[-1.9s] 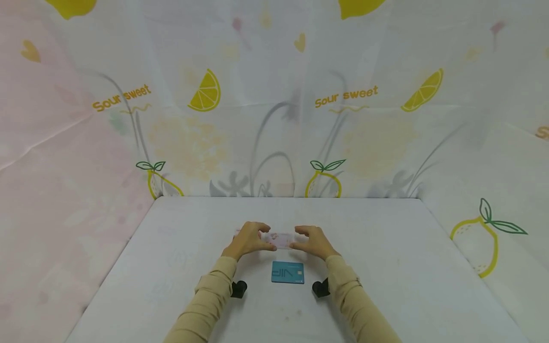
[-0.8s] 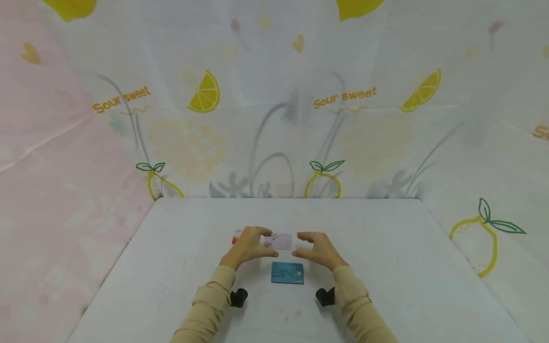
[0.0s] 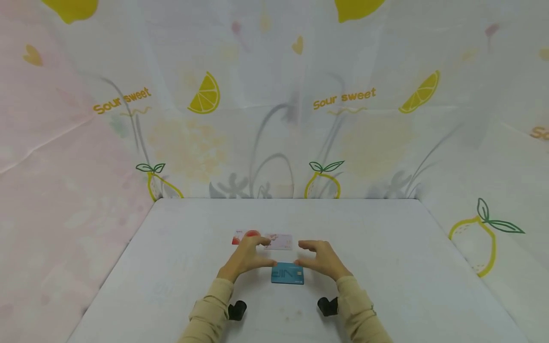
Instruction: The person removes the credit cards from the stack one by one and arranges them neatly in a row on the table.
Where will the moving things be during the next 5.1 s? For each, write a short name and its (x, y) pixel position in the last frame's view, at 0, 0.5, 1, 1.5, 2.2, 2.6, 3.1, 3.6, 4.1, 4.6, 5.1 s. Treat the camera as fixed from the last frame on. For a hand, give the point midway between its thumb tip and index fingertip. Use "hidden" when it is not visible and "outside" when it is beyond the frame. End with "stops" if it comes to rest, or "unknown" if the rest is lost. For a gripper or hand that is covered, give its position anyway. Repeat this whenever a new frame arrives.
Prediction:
left hand: (269, 254) (270, 261) (270, 266) (271, 268) (272, 274) stops
right hand: (292, 254) (293, 259) (293, 263) (292, 267) (291, 271) (292, 274) stops

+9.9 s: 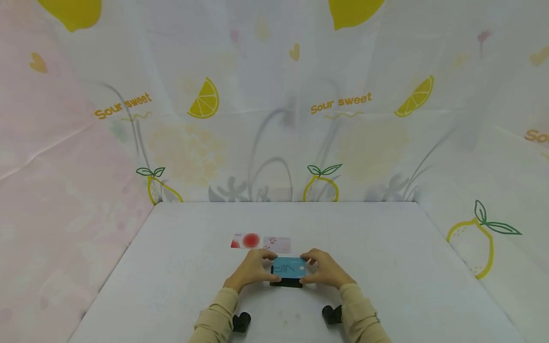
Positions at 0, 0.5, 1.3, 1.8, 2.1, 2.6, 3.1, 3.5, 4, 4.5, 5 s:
blue VIP card: (289, 268) (292, 265) (297, 260) (300, 257) (302, 254) (306, 250) (309, 245) stops
left hand: (275, 270) (278, 268) (283, 263) (286, 259) (289, 256) (292, 252) (294, 247) (295, 244) (295, 245) (295, 247) (292, 248)
right hand: (295, 271) (298, 268) (303, 263) (307, 261) (309, 258) (313, 255) (316, 248) stops

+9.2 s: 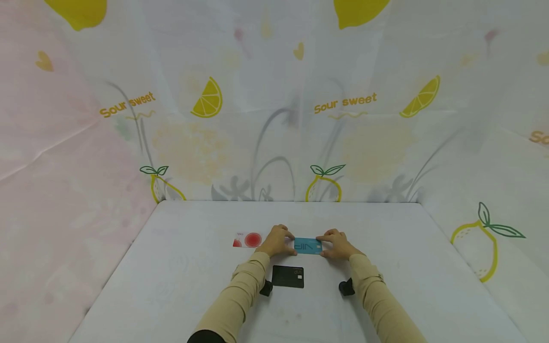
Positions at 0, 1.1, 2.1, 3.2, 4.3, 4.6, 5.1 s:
left hand: (291, 248) (290, 242) (281, 256) (272, 271) (272, 279) stops
right hand: (315, 248) (317, 242) (311, 248) (299, 265) (293, 281) stops

